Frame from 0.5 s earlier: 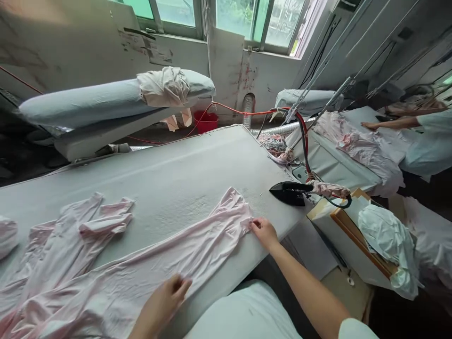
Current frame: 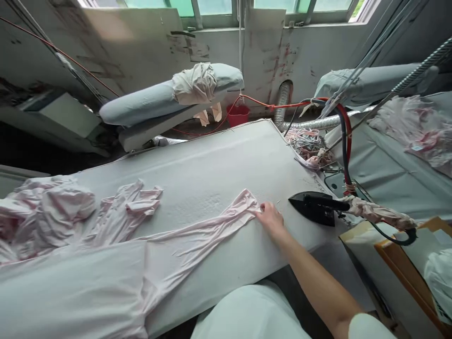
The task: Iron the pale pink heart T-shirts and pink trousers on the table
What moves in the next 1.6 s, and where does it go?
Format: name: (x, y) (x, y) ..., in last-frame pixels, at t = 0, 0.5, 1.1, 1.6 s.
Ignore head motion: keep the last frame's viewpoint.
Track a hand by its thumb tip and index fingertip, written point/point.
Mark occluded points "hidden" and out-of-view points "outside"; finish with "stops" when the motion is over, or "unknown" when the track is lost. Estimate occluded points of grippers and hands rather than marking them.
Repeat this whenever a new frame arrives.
pale pink heart T-shirt: (134, 278) (146, 255) (144, 248) (176, 256)
right hand: (255, 207)/(259, 206) (230, 187)/(230, 189) (220, 179)/(227, 182) (306, 204)/(305, 195)

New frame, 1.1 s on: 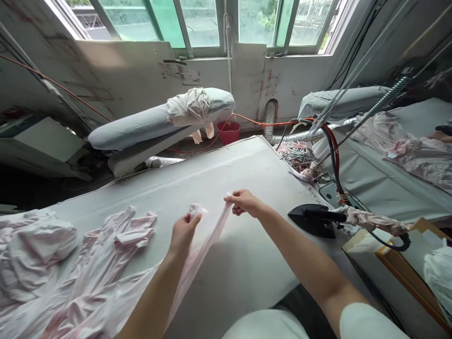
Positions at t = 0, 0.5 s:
pale pink heart T-shirt: (145, 292) (180, 296)
left hand: (201, 214)/(201, 217) (281, 259)/(280, 262)
right hand: (224, 202)/(230, 204) (310, 220)/(307, 210)

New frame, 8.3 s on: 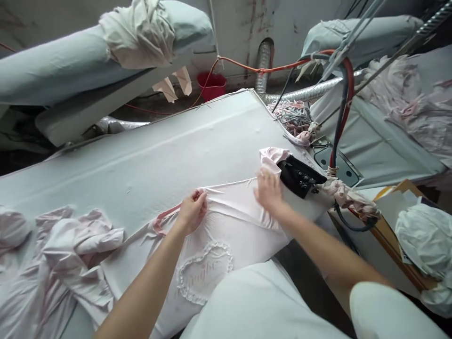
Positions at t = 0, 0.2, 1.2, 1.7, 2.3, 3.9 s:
black steam iron: (299, 176) (299, 176) (299, 176) (299, 176) (319, 191) (165, 219)
pale pink heart T-shirt: (205, 250) (206, 249) (206, 246) (209, 247) (207, 251) (170, 287)
left hand: (209, 194)/(206, 199) (214, 207)/(204, 204) (210, 194)/(204, 192) (207, 188)/(203, 190) (201, 186)/(200, 191) (91, 270)/(98, 272)
right hand: (257, 192)/(255, 182) (222, 233)/(223, 213) (254, 217)/(255, 200) (256, 194)/(256, 179) (312, 187)/(315, 187) (125, 213)/(157, 208)

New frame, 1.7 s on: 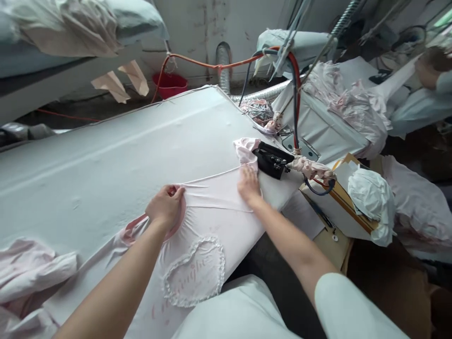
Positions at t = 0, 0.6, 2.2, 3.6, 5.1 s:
black steam iron: (273, 159) (288, 170) (133, 231) (152, 161) (126, 258)
pale pink heart T-shirt: (194, 250) (192, 255) (152, 307) (173, 280) (142, 319)
left hand: (182, 188)/(177, 192) (174, 187)/(174, 194) (18, 328)/(33, 329) (92, 321)/(41, 337) outside
right hand: (235, 185)/(233, 171) (282, 166)/(285, 167) (71, 234)/(120, 221) (146, 254)/(145, 252) (83, 281)/(110, 261)

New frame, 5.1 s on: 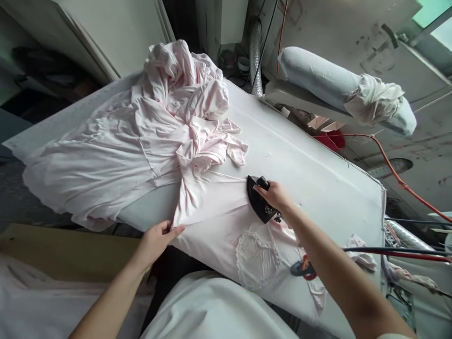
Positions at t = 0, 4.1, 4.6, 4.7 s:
black steam iron: (261, 199) (361, 297) stops

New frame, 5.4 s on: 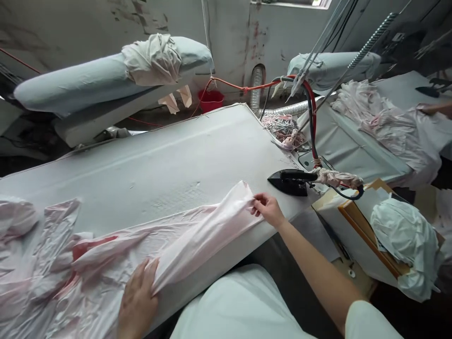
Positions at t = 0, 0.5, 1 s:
pale pink heart T-shirt: (148, 259) (140, 271) (157, 249)
left hand: (156, 287)/(161, 257) (230, 245)/(225, 240) unknown
right hand: (251, 202)/(251, 202) (245, 220)/(247, 217) (243, 193)/(246, 195)

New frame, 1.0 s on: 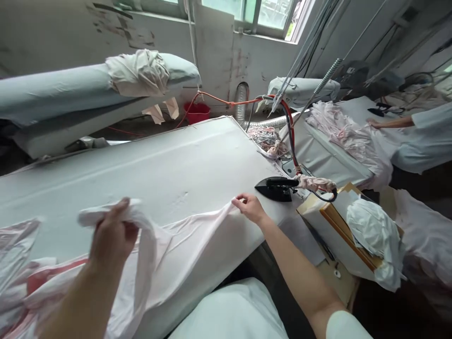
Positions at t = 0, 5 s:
black steam iron: (275, 188) (247, 229)
right hand: (233, 201)/(236, 204) (232, 239)/(227, 233)

